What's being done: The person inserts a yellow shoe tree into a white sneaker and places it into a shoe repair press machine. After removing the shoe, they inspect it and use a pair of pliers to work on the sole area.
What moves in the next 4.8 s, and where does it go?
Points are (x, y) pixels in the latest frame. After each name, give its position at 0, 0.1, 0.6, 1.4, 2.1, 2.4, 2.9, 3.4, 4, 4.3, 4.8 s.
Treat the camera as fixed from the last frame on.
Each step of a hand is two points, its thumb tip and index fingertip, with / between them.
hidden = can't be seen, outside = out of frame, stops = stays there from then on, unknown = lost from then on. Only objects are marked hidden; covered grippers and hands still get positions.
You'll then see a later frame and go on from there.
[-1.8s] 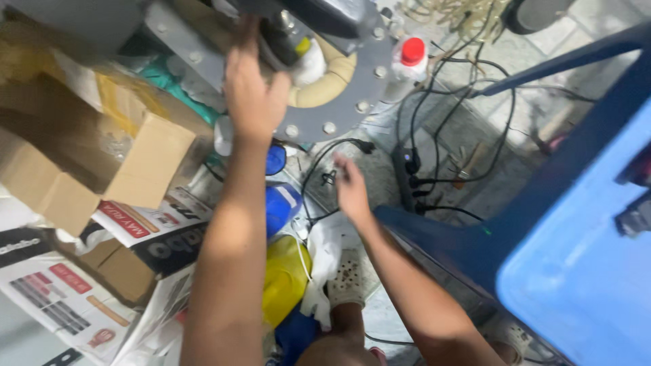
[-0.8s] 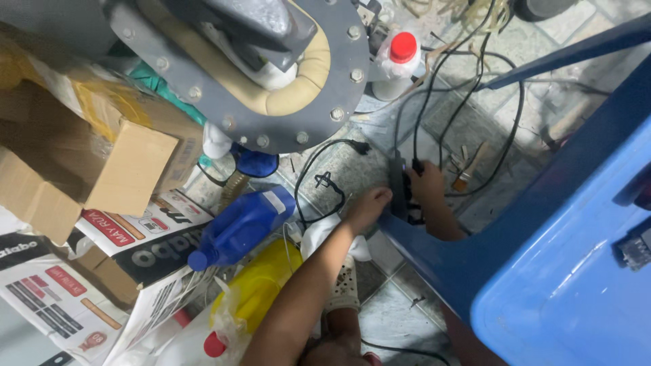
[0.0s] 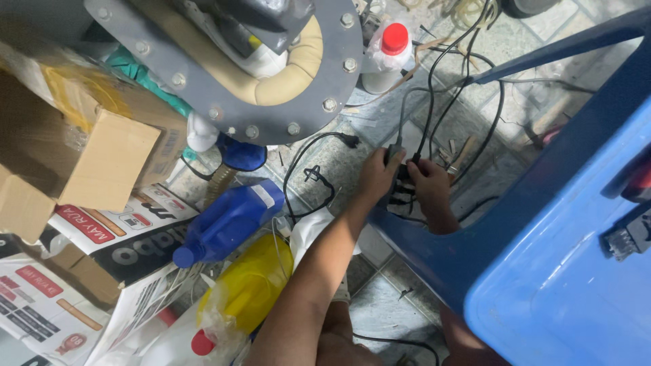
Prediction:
black power plug with cord: (413, 165) (414, 166) (437, 173) (430, 175) stops
gray power strip: (394, 175) (393, 176) (379, 178) stops
left hand: (414, 139)/(400, 144) (418, 137)/(402, 146) (398, 148)/(385, 147) (300, 147)/(266, 86) (287, 137)/(270, 82) (285, 133)/(274, 85) (289, 135)/(278, 82) (283, 130)/(278, 87) (283, 126)/(282, 92) (286, 129)/(283, 100) (285, 126)/(286, 89)
right hand: (404, 152)/(401, 153) (407, 155)/(403, 154) (430, 154)/(441, 152) (333, 235)/(335, 224) (335, 154)/(326, 117) (323, 100)/(312, 58) (325, 73)/(308, 33) (320, 69)/(305, 33) (311, 70)/(304, 21) (309, 66)/(309, 25) (340, 113)/(357, 76)

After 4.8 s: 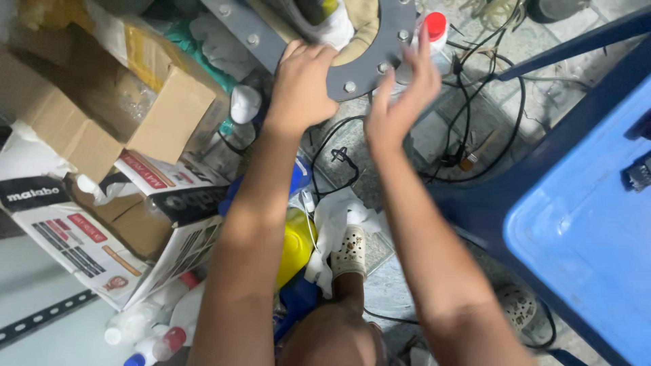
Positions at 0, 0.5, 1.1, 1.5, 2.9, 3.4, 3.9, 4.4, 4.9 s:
white sneaker: (325, 24) (325, 24) (325, 24) (325, 24) hidden hidden hidden hidden (287, 37)
yellow shoe tree: (325, 7) (325, 7) (325, 7) (325, 7) (325, 7) (325, 7) (325, 7) (299, 8) (264, 8)
gray metal press clamp arm: outside outside hidden hidden hidden (393, 4) outside stops
left hand: (332, 93)/(338, 58) (342, 93)/(343, 66) (357, 98)/(355, 51) (358, 103)/(352, 53) outside outside (285, 25)/outside (288, 36)/(280, 9) (250, 49)/(262, 32)
right hand: (385, 82)/(405, 47) (328, 130)/(333, 95) (320, 120)/(336, 92) (327, 115)/(338, 100) unknown

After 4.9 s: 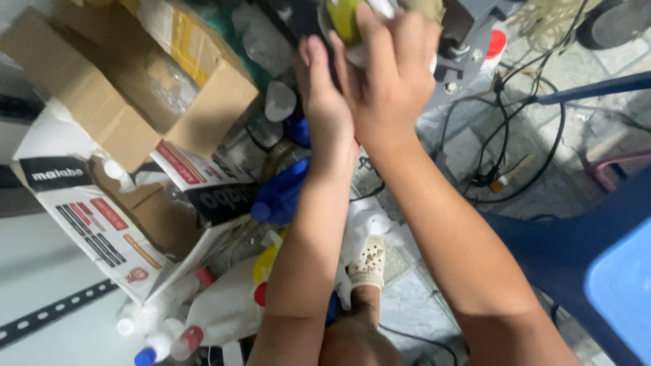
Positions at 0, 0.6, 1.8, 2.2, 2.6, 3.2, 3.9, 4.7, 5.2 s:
white sneaker: (362, 49) outside outside outside outside outside outside outside outside
yellow shoe tree: (346, 16) hidden outside outside outside outside outside outside outside
left hand: (309, 52)/(319, 34) outside/(541, 337) outside outside outside outside outside outside outside
right hand: (335, 32)/(366, 3) outside/(533, 307) outside outside outside outside outside outside outside

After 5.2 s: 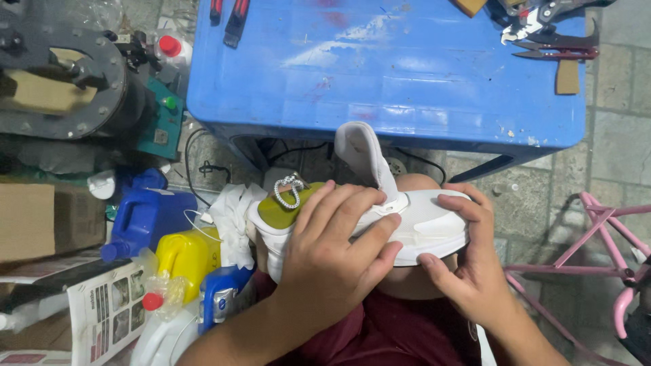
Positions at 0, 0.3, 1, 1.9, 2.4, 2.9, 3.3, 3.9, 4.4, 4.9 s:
white sneaker: (378, 226) (375, 225) (378, 229) (380, 233) (376, 208) (378, 236) (360, 235) (363, 236) (360, 234) (360, 231)
yellow shoe tree: (285, 208) (282, 212) (275, 216) (336, 198) (289, 244) (334, 313) (327, 307) (342, 319) (341, 320) (334, 312)
left hand: (392, 250)/(392, 219) (394, 258)/(394, 226) (401, 260)/(390, 237) (355, 237)/(335, 181) (335, 260)/(306, 212) (295, 244)/(302, 237) (314, 202)/(334, 155) (325, 208)/(337, 155) (319, 207)/(331, 159) (318, 201)/(328, 156)
right hand: (423, 258)/(447, 198) (420, 263)/(445, 205) (417, 267)/(444, 207) (421, 257)/(473, 193) (441, 221)/(421, 136) (425, 196)/(370, 160) (401, 199)/(370, 171) (403, 209)/(378, 174) (404, 208)/(375, 174) (396, 204)/(372, 166)

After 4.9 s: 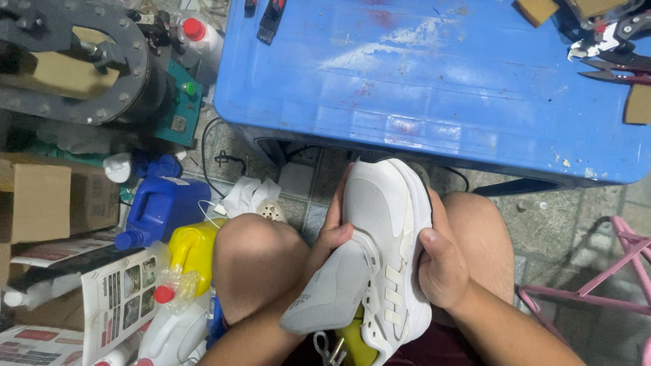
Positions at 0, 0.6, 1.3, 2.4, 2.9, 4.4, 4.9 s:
white sneaker: (387, 256) (371, 238) (357, 245) (382, 227) (351, 230) (383, 201) (392, 202)
yellow shoe tree: (354, 343) (316, 293) (318, 294) (324, 271) (305, 258) (330, 244) outside
left hand: (347, 224)/(357, 169) (280, 260)/(307, 233) (306, 275)/(304, 270) (343, 326)/(310, 314) (322, 290)/(331, 288) (349, 327)/(321, 352) outside
right hand: (430, 232)/(403, 184) (418, 227)/(402, 176) (375, 234)/(378, 192) (423, 213)/(395, 185) (361, 276)/(376, 183) (409, 259)/(411, 181) (418, 265)/(402, 193)

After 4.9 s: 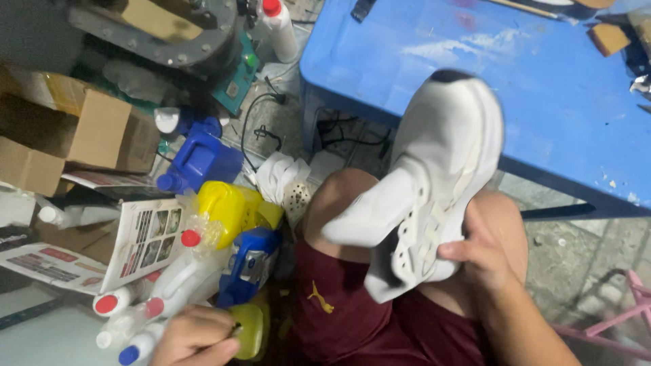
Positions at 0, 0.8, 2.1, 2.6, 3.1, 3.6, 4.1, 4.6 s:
white sneaker: (432, 188) (394, 232) (392, 242) (390, 241) (394, 218) (405, 220) (400, 213) (397, 215)
left hand: (234, 344)/(205, 349) (348, 321)/(343, 291) (404, 285)/(410, 252) (386, 283)/(396, 254) (358, 216)/(374, 207) (440, 272)/(458, 218) (438, 258)/(450, 214) (442, 262)/(451, 219)
right hand: (450, 247)/(440, 184) (424, 248)/(415, 204) (426, 224)/(429, 196) (417, 225)/(415, 169) (452, 257)/(472, 169) (457, 266)/(480, 209) (442, 262)/(459, 216) (442, 270)/(455, 221)

